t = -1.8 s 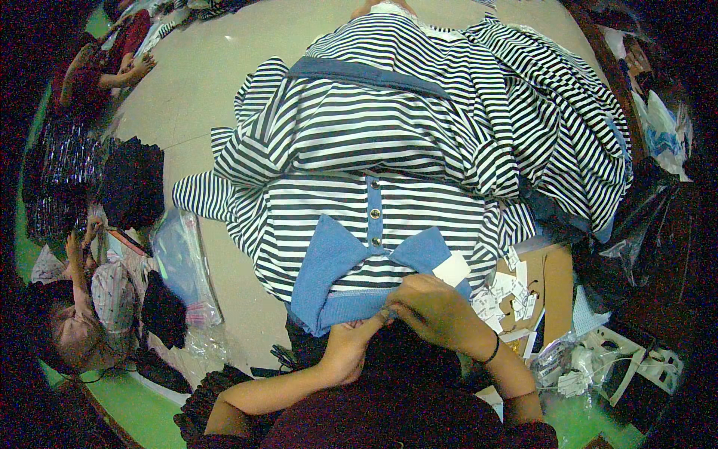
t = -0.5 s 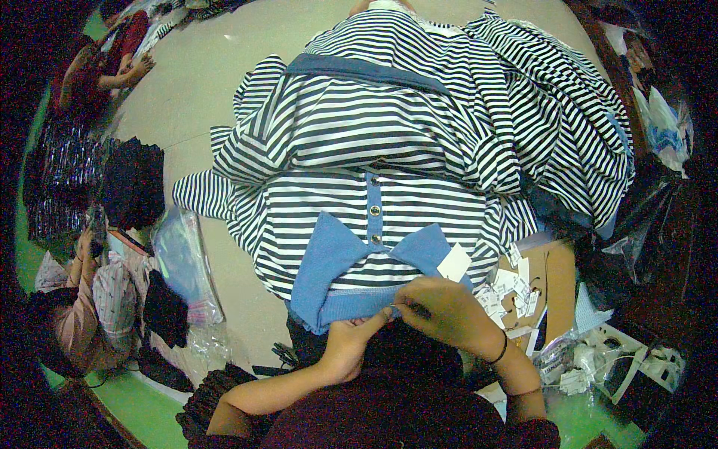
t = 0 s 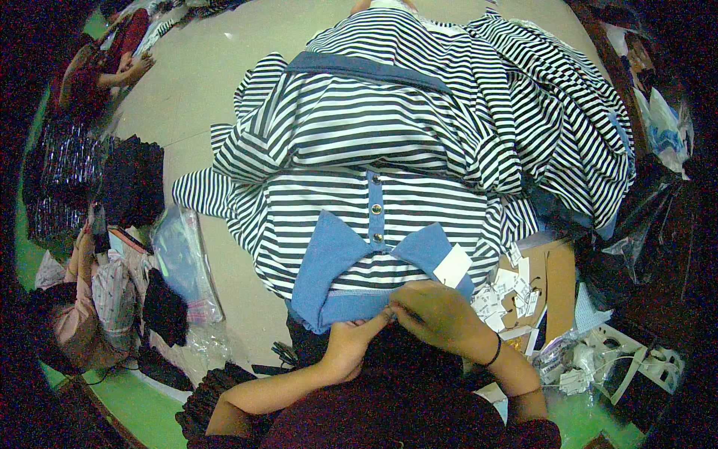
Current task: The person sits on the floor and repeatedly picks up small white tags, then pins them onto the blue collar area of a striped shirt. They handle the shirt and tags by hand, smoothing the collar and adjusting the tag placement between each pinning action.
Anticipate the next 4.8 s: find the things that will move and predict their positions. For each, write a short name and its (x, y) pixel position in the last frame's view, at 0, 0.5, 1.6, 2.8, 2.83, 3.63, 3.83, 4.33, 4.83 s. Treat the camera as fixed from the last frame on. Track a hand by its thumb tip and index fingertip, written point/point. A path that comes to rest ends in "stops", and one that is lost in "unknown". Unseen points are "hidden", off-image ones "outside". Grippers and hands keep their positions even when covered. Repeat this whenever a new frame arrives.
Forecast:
striped shirt with light blue collar: (375, 235) (375, 235) (375, 234) (375, 234) (375, 234) (375, 234) (375, 234) (355, 230) (375, 238)
white paper tag: (453, 266) (458, 264) (456, 266) (449, 272) (449, 272) (448, 272) (447, 268) (378, 241) (366, 229)
left hand: (391, 310)/(390, 318) (389, 316)/(389, 312) (376, 315)/(374, 299) (368, 299)/(374, 300) (368, 300)/(374, 300) (370, 304)/(368, 299) (376, 314)/(376, 298) (329, 326)/(327, 305) (304, 320)/(304, 302)
right hand: (395, 313)/(396, 304) (396, 307)/(396, 299) (392, 307)/(393, 302) (383, 313)/(386, 299) (383, 313)/(386, 299) (390, 321)/(383, 304) (453, 301)/(433, 285) (391, 236)/(372, 224) (449, 319)/(445, 298)

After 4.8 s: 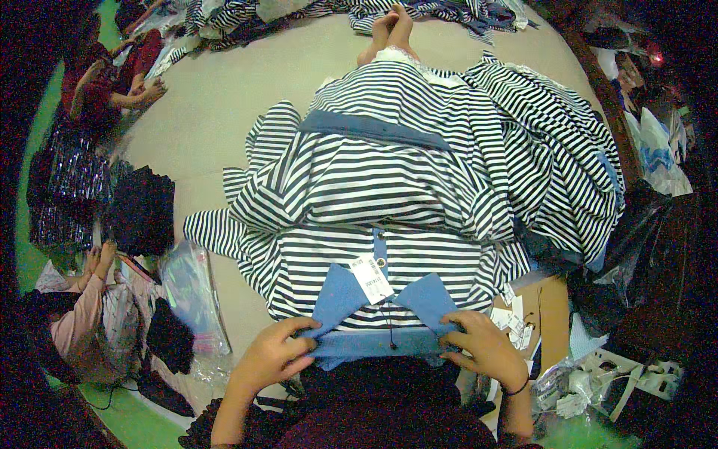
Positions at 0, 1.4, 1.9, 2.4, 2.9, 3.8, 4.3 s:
striped shirt with light blue collar: (379, 286) (375, 179) (376, 184) (385, 184) stops
black thread snips: hidden hidden hidden hidden hidden (526, 319) (484, 163)
left hand: (314, 358)/(315, 342) (319, 120)/(301, 111) (421, 147)/(439, 136) (426, 160)/(433, 152) (422, 150)/(429, 146) (428, 151)/(426, 147) (428, 144)/(429, 139)
right hand: (446, 356)/(442, 337) (434, 155)/(442, 146) (451, 150)/(452, 150) (515, 286)/(516, 286) (457, 338)/(458, 332) (531, 326)/(526, 321) (454, 191)/(472, 194)

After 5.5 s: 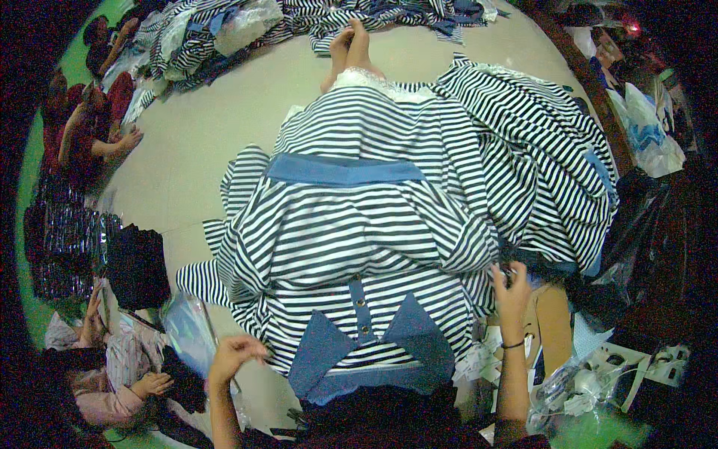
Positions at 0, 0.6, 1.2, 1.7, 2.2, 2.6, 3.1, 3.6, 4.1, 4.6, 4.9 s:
white paper tag: hidden hidden hidden hidden (515, 327) (375, 339) (326, 291) (350, 295) (357, 295) (367, 298) (358, 314)
black thread snips: (505, 273) (527, 300) (527, 308) stops
left hand: (261, 352)/(263, 353) (248, 327)/(240, 313) (363, 359)/(364, 326) (364, 359)/(365, 326) (373, 367)/(373, 333) (369, 348)/(365, 341) (326, 299)/(334, 281) (359, 310)/(355, 284) (374, 319)/(361, 285) (375, 320)/(359, 286) (369, 325)/(351, 292)
right hand: (495, 272)/(509, 266) (525, 302)/(535, 291) (473, 360)/(485, 343) (472, 319)/(475, 311) (510, 327)/(516, 322) (489, 344)/(492, 339) (510, 377)/(515, 373) (507, 375)/(516, 370) (510, 377)/(519, 369) (520, 384)/(526, 381) (547, 346)/(550, 334)

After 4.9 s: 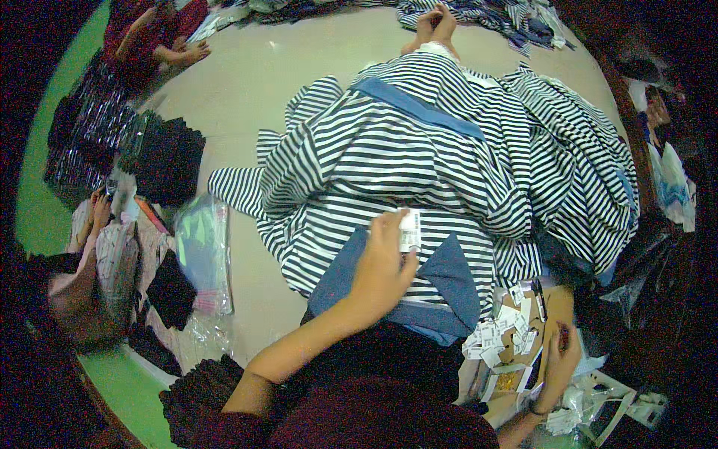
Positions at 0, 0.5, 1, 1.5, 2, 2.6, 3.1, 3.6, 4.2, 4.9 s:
white paper tag: (409, 230) (406, 227) (406, 227) (408, 228) (421, 244) (419, 241) (418, 241) (454, 228) (469, 293) (467, 291)
left hand: (411, 251)/(405, 211) (463, 274)/(461, 271) (459, 276)/(463, 257) (424, 233)/(408, 212) (426, 231)/(404, 227) (416, 245)/(407, 221) (416, 245)/(408, 222) (391, 261)/(382, 235) (370, 340)/(373, 317) (400, 319)/(405, 324)
right hand: (557, 333)/(562, 322) (470, 280)/(475, 271) (461, 285)/(465, 277) (462, 277)/(466, 273) (449, 262)/(452, 259) (445, 261)/(445, 259) (439, 264)/(441, 260) (511, 253)/(513, 244) (418, 315)/(420, 307) (426, 320)/(429, 310)

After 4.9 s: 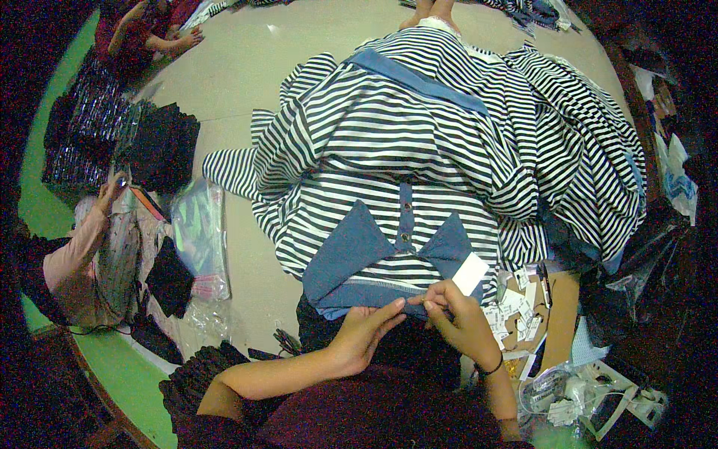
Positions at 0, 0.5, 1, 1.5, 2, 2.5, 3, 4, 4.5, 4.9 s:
white paper tag: (469, 274) (463, 274) (462, 274) (454, 277) (452, 275) (450, 273) stops
left hand: (398, 303)/(404, 309) (396, 310)/(401, 315) (405, 308)/(397, 318) (401, 323)/(395, 306) (400, 325)/(397, 310) (398, 321)/(398, 310) (382, 306)/(386, 317) (380, 317)/(378, 316) (389, 297)/(383, 293) (385, 289)/(378, 292)
right hand: (426, 304)/(429, 294) (419, 307)/(422, 299) (413, 314)/(415, 305) (403, 318)/(407, 312) (403, 314)/(404, 309) (403, 313)/(405, 305) (406, 308)/(407, 302) (402, 306)/(404, 300) (388, 311)/(397, 295) (387, 307)/(393, 295)

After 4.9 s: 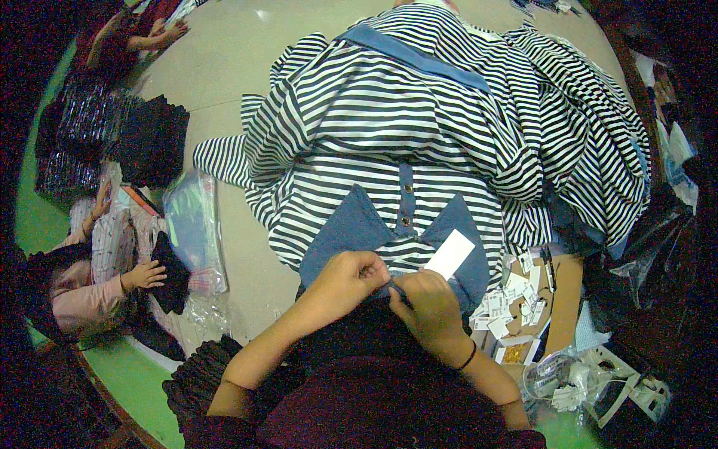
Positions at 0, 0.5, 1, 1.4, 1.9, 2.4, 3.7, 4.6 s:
striped shirt with dark blue collar: (399, 222) (399, 222) (400, 223) (399, 224) (392, 233) (411, 160) (415, 112) (415, 112)
white paper tag: (450, 255) (449, 255) (451, 253) (452, 252) (400, 224) hidden hidden hidden
left hand: (387, 277)/(380, 280) (387, 278)/(382, 280) (386, 282)/(382, 280) (378, 307)/(381, 287) (310, 301)/(307, 287) (300, 146)/(269, 118) (349, 251)/(357, 236) (420, 287)/(429, 265)
right hand: (390, 296)/(395, 283) (391, 294)/(395, 286) (392, 299)/(396, 287) (458, 274)/(445, 262) (433, 271)/(426, 248) (533, 159)/(531, 146) (526, 285)/(531, 274) (519, 299)/(526, 295)

